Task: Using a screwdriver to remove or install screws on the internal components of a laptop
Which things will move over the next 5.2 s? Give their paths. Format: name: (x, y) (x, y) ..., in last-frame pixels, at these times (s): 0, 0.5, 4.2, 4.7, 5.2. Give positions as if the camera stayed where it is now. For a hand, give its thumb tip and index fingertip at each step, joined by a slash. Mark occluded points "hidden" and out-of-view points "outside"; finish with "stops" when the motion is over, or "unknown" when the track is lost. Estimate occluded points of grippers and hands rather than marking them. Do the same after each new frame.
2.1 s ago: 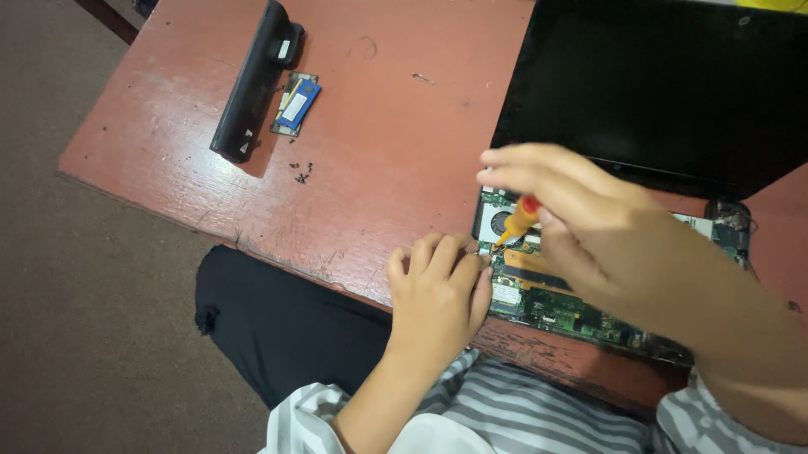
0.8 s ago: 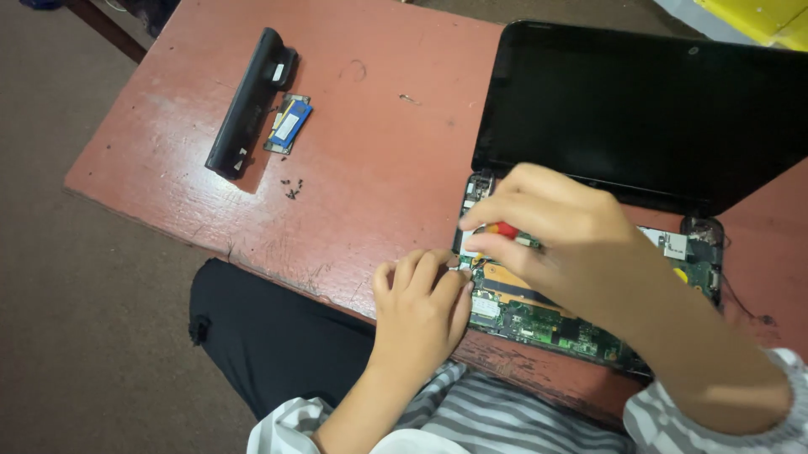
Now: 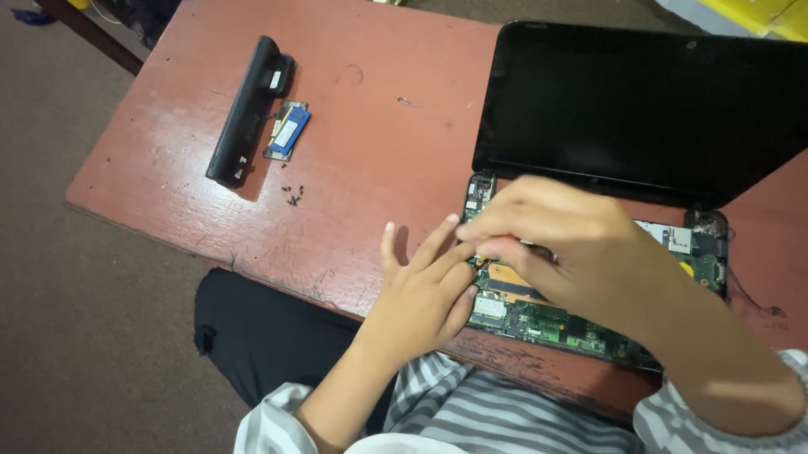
yellow screwdriver with red cap: (482, 256) hidden (691, 391) (639, 357) (522, 316)
left hand: (472, 287)/(461, 287) (470, 290)/(470, 274) (515, 362)/(506, 366) (488, 335)/(485, 332) (470, 340)/(458, 300)
right hand: (487, 239)/(466, 233) (469, 254)/(458, 252) (793, 428)/(714, 371) (730, 389)/(722, 388) (543, 326)/(528, 308)

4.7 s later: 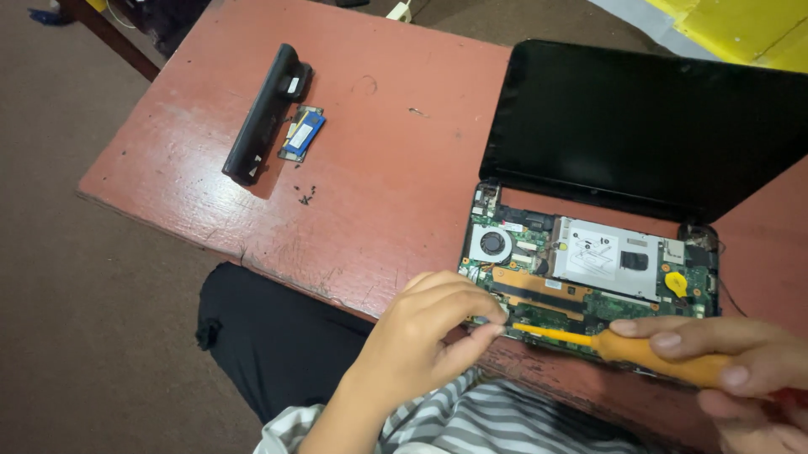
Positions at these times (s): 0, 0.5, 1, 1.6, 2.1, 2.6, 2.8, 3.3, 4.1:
yellow screwdriver with red cap: (644, 351) (532, 312) (515, 311) (513, 311) (487, 315) (490, 313) (488, 313) (483, 314) (476, 315)
left hand: (501, 327)/(498, 325) (478, 339)/(467, 300) stops
right hand: (729, 381)/(723, 377) (553, 320)/(538, 304) (529, 324)/(516, 304) (525, 323)/(512, 304) (516, 330)/(492, 323) (507, 329)/(471, 310) (497, 334)/(468, 317) (487, 328)/(468, 319) (494, 327)/(455, 294)

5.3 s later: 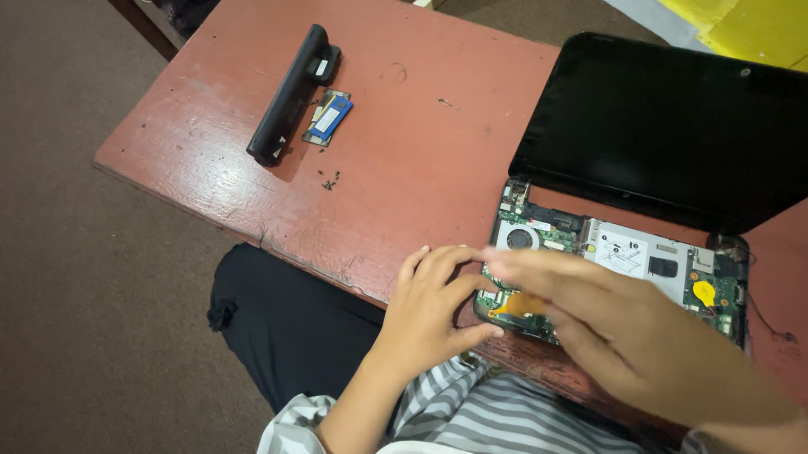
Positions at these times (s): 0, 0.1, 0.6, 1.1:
right hand: (543, 314)/(491, 276) (528, 322)/(499, 297) (514, 330)/(495, 323) (498, 334)/(487, 328)

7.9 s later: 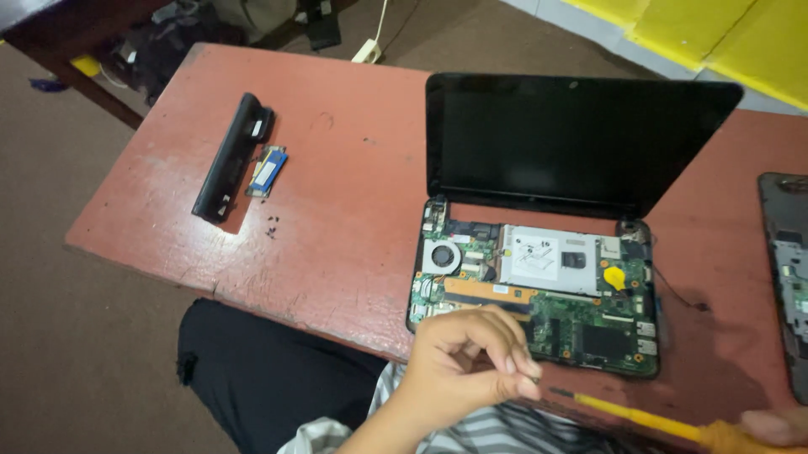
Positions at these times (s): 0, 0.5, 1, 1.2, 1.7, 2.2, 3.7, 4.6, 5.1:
yellow screwdriver with red cap: hidden hidden (694, 414) (696, 407) (688, 368) (641, 359) (624, 361) (624, 347) (623, 349)
left hand: (537, 391)/(507, 372) (560, 394)/(530, 384) (553, 377)/(541, 360) (553, 367)/(546, 353) stops

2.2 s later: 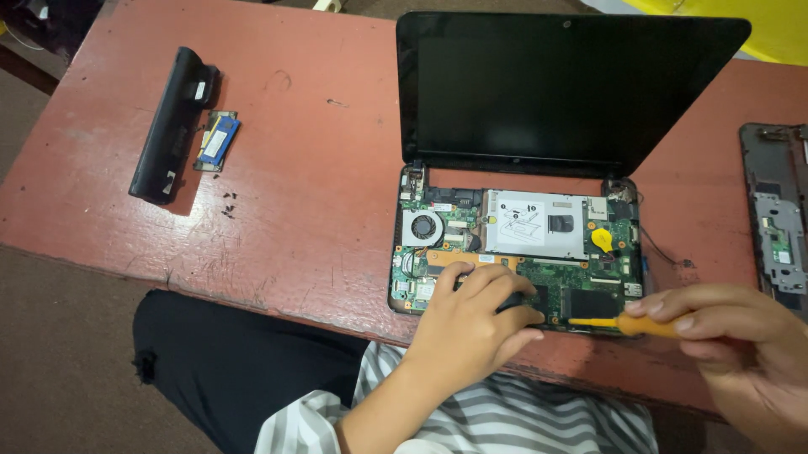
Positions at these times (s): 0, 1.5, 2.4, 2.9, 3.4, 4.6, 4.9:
yellow screwdriver with red cap: (644, 325) (629, 329) (631, 316) (627, 318) (622, 321) (617, 320) (614, 326)
right hand: (701, 338)/(682, 331) (687, 333)/(616, 311) (669, 324)/(613, 271) (669, 324)/(608, 277) (661, 334)/(612, 279) (631, 319)/(623, 299) (637, 339)/(615, 297)

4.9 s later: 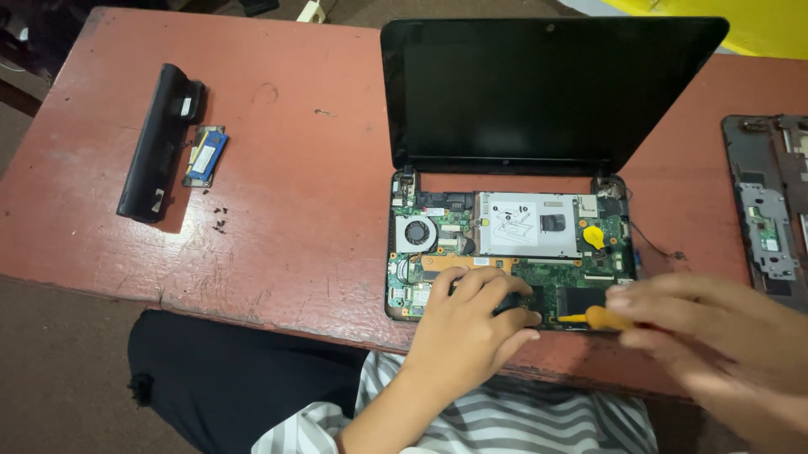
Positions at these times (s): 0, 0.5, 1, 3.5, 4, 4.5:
yellow screwdriver with red cap: (607, 319) (614, 320) (609, 326) (720, 265) stops
black laptop palmrest cover: (773, 214) (773, 214) (773, 214) hidden hidden (763, 281)
left hand: (537, 334)/(531, 320) (536, 337)/(531, 323) (536, 335)/(532, 321) (470, 303)/(440, 226) (464, 296)/(433, 222) (542, 396)/(520, 284)

